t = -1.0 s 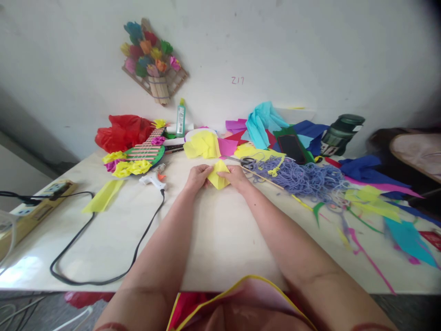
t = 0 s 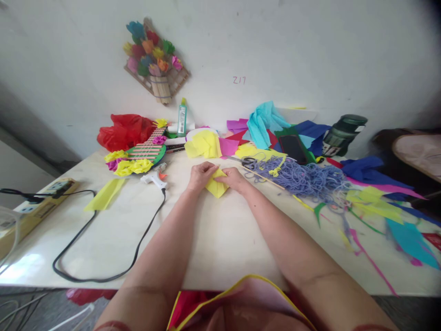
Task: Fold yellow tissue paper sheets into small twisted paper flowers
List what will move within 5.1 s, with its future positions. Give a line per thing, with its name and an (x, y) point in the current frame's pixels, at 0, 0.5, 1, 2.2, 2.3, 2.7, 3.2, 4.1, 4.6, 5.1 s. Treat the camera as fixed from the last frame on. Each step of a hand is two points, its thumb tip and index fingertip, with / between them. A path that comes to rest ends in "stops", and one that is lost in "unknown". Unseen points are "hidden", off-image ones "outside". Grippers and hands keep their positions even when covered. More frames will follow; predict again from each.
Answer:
left hand: (217, 167)/(215, 170) (210, 162)/(209, 163) (220, 176)/(218, 172) (217, 179)/(218, 170) (217, 179)/(218, 170) (217, 179)/(218, 169) (215, 172)/(215, 172) (210, 171)/(214, 167) (213, 172)/(217, 166) (214, 172)/(216, 168)
right hand: (214, 179)/(218, 180) (215, 178)/(216, 177) (218, 175)/(218, 174) (217, 174)/(219, 175) (219, 171)/(220, 174) (218, 173)/(218, 174) (219, 170)/(220, 174) (222, 172)/(217, 168) stops

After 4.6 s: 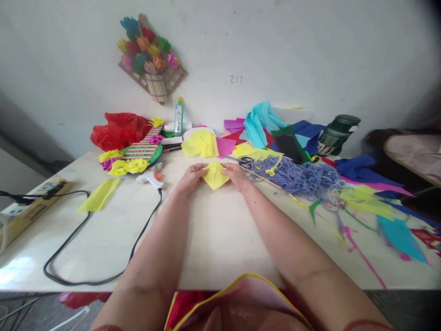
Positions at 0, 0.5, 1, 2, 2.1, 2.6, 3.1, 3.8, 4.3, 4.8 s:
right hand: (220, 171)/(215, 166) (220, 172)/(216, 169) (219, 171)/(216, 168) (221, 165)/(216, 168) (221, 165)/(217, 169) (219, 168)/(220, 172) stops

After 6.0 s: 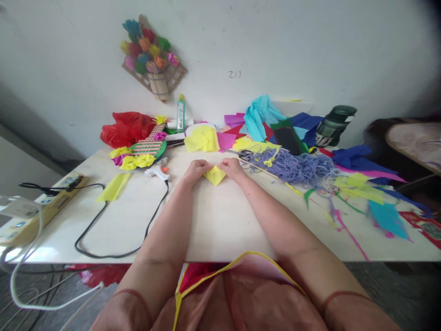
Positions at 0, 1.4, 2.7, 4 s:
yellow tissue paper sheet: (215, 175) (217, 174) (217, 174) (217, 155)
right hand: (217, 165)/(221, 170) (218, 164)/(220, 167) (219, 160)/(220, 165) (218, 155)/(218, 158)

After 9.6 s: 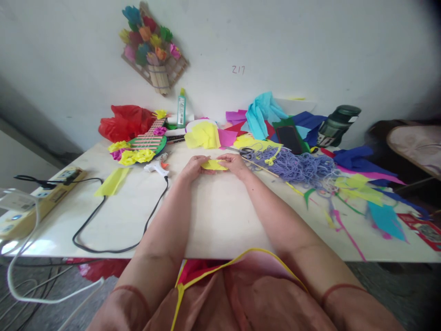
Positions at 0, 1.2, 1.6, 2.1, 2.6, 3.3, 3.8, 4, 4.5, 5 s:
right hand: (218, 163)/(216, 159) (219, 161)/(218, 158) (219, 159)/(217, 157) (221, 157)/(224, 163) (220, 158)/(221, 161) (218, 163)/(220, 160) (220, 160)/(220, 157) (222, 162)/(219, 153) (219, 161)/(219, 157) (219, 163)/(219, 160)

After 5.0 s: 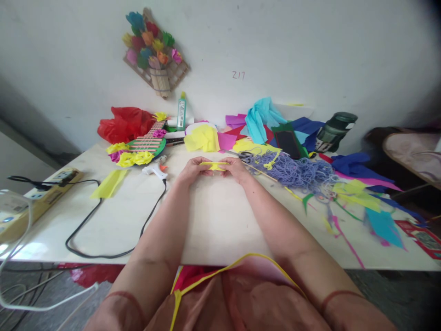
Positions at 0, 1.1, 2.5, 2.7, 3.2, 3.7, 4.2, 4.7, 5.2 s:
left hand: (211, 166)/(211, 163) (207, 164)/(210, 161) (211, 158)/(208, 162) (208, 155)/(206, 159) (211, 157)/(215, 160) (207, 156)/(209, 158) stops

